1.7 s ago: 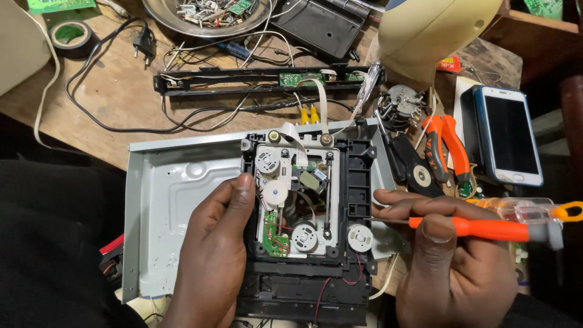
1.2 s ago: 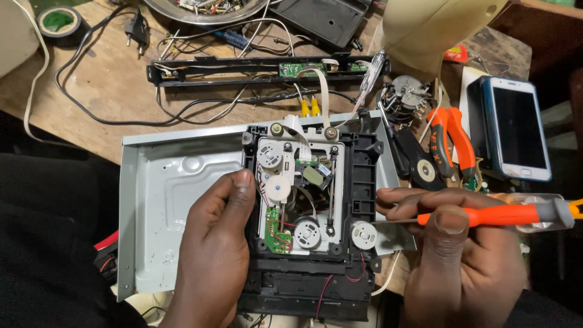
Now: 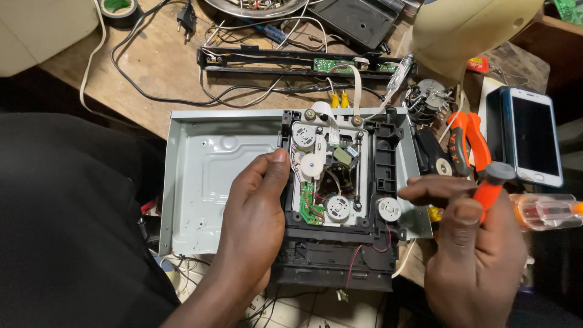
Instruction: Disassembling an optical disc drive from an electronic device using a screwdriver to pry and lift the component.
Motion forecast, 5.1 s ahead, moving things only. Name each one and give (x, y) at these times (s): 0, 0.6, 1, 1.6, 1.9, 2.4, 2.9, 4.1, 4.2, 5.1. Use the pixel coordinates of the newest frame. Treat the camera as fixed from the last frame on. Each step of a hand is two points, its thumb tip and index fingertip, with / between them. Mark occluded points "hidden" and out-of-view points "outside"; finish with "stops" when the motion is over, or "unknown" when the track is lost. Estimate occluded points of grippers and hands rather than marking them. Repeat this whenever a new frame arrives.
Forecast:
black optical disc drive mechanism: (337, 200) (342, 206) (336, 197) (331, 191) (331, 189) (331, 191) (336, 196) (328, 185) (326, 184) (314, 171)
orange screwdriver with grey cap: (483, 199) (455, 201) (524, 223) (502, 252) (489, 247) (487, 248) (483, 242) (493, 249) (486, 254) (424, 278)
left hand: (281, 153)/(302, 167) (287, 156)/(314, 160) (279, 149)/(306, 147) (269, 144)/(299, 146) (268, 144)/(295, 139) (267, 143)/(299, 145) (276, 147)/(306, 145) (262, 143)/(288, 139) (261, 143)/(287, 139) (241, 145)/(271, 141)
right hand: (468, 201)/(419, 192) (420, 201)/(409, 198) (493, 214)/(476, 228) (483, 239)/(447, 227) (464, 236)/(431, 220) (451, 240)/(419, 226) (446, 231)/(427, 229) (461, 220)/(441, 223) (451, 244)/(461, 225) (383, 246)/(390, 236)

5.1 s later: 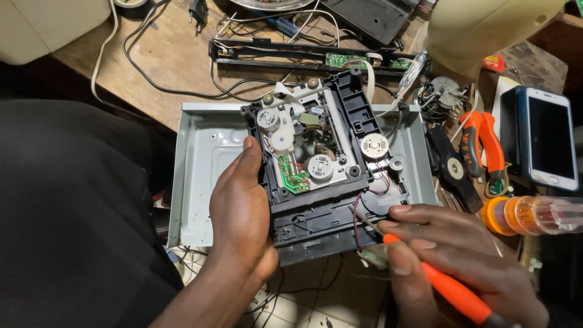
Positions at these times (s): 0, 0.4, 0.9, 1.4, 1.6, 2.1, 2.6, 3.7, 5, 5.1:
orange screwdriver with grey cap: (437, 280) (441, 275) (429, 280) (427, 272) (418, 274) (420, 276) (429, 271) (466, 247) (375, 274) (374, 273)
left hand: (252, 140)/(281, 137) (250, 139)/(276, 131) (246, 140)/(277, 134) (240, 142)/(260, 136) (241, 145)/(249, 140) (240, 140)/(272, 133) (247, 135)/(251, 137) (263, 132)/(276, 131) (278, 138)/(275, 145) (277, 137)/(289, 140)
right hand: (394, 246)/(403, 236) (411, 242)/(400, 251) (404, 241)/(431, 251) (396, 244)/(387, 237) (388, 244)/(383, 238) (386, 244)/(386, 241) (396, 239)/(396, 242) (436, 219)/(434, 219) (326, 239)/(373, 269) (319, 240)/(368, 263)

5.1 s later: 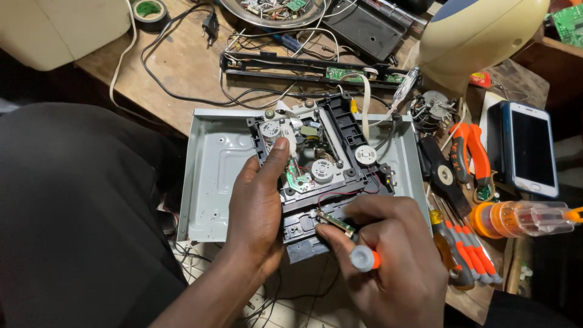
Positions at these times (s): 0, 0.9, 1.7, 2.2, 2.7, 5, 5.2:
black optical disc drive mechanism: (323, 176) (322, 169) (334, 181) (315, 164) (261, 166) (260, 190) (260, 187)
orange screwdriver with grey cap: (368, 258) (461, 238) (468, 237) (414, 312) outside hidden hidden
left hand: (283, 139)/(293, 144) (271, 137)/(292, 138) (280, 156)/(287, 153) (272, 143)/(313, 151) (235, 129)/(278, 175) (200, 137)/(306, 161) (196, 140)/(304, 167)
right hand: (321, 229)/(363, 250) (378, 235)/(438, 250) (386, 216)/(437, 247) (343, 212)/(367, 313) (288, 247)/(282, 258) outside outside/(262, 287)

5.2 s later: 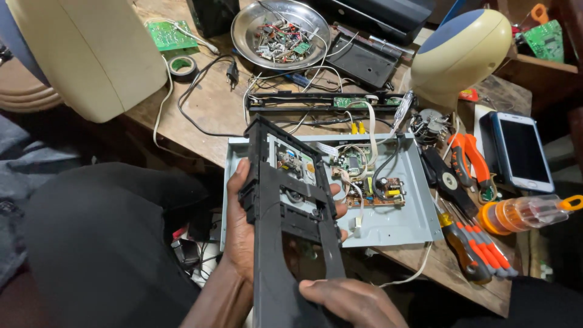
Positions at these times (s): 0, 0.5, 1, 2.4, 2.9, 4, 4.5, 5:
black optical disc drive mechanism: (293, 200) (305, 197) (311, 209) (326, 188) (314, 214) (298, 224) (298, 220) (299, 217)
orange screwdriver with grey cap: hidden (402, 307) (421, 297) hidden hidden (381, 218) (348, 221) (352, 223)
left hand: (242, 167)/(326, 182) (254, 174)/(337, 186) (259, 184)/(330, 193) (314, 182)/(331, 194) (283, 188)/(306, 198) (268, 187)/(273, 190) (267, 186)/(268, 192) (268, 183)/(276, 187)
right hand: outside/(301, 284) (365, 303)/(370, 308) (381, 307)/(402, 310) (380, 310)/(390, 316) outside/(377, 319) (342, 234)/(343, 210) (318, 224)/(323, 212) (318, 223)/(325, 215)

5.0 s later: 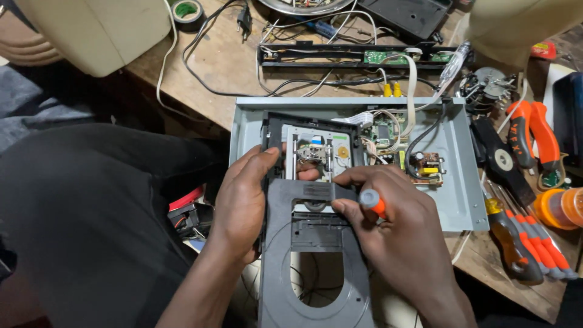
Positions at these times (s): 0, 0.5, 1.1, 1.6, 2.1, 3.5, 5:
black optical disc drive mechanism: (312, 193) (306, 198) (309, 198) (310, 197) (304, 194) (313, 194) (312, 207)
orange screwdriver with grey cap: (376, 205) (369, 215) (338, 209) (340, 198) (326, 233) hidden (406, 284)
left hand: (276, 151)/(285, 156) (273, 154)/(285, 160) (264, 148)/(287, 144) (265, 149)/(291, 147) (256, 142)/(276, 152) (258, 145)/(287, 145) (260, 154)/(294, 161)
right hand: (334, 201)/(343, 192) (327, 211)/(350, 215) (298, 199)/(306, 186) (304, 192)/(311, 178) (291, 219)/(321, 236) unknown

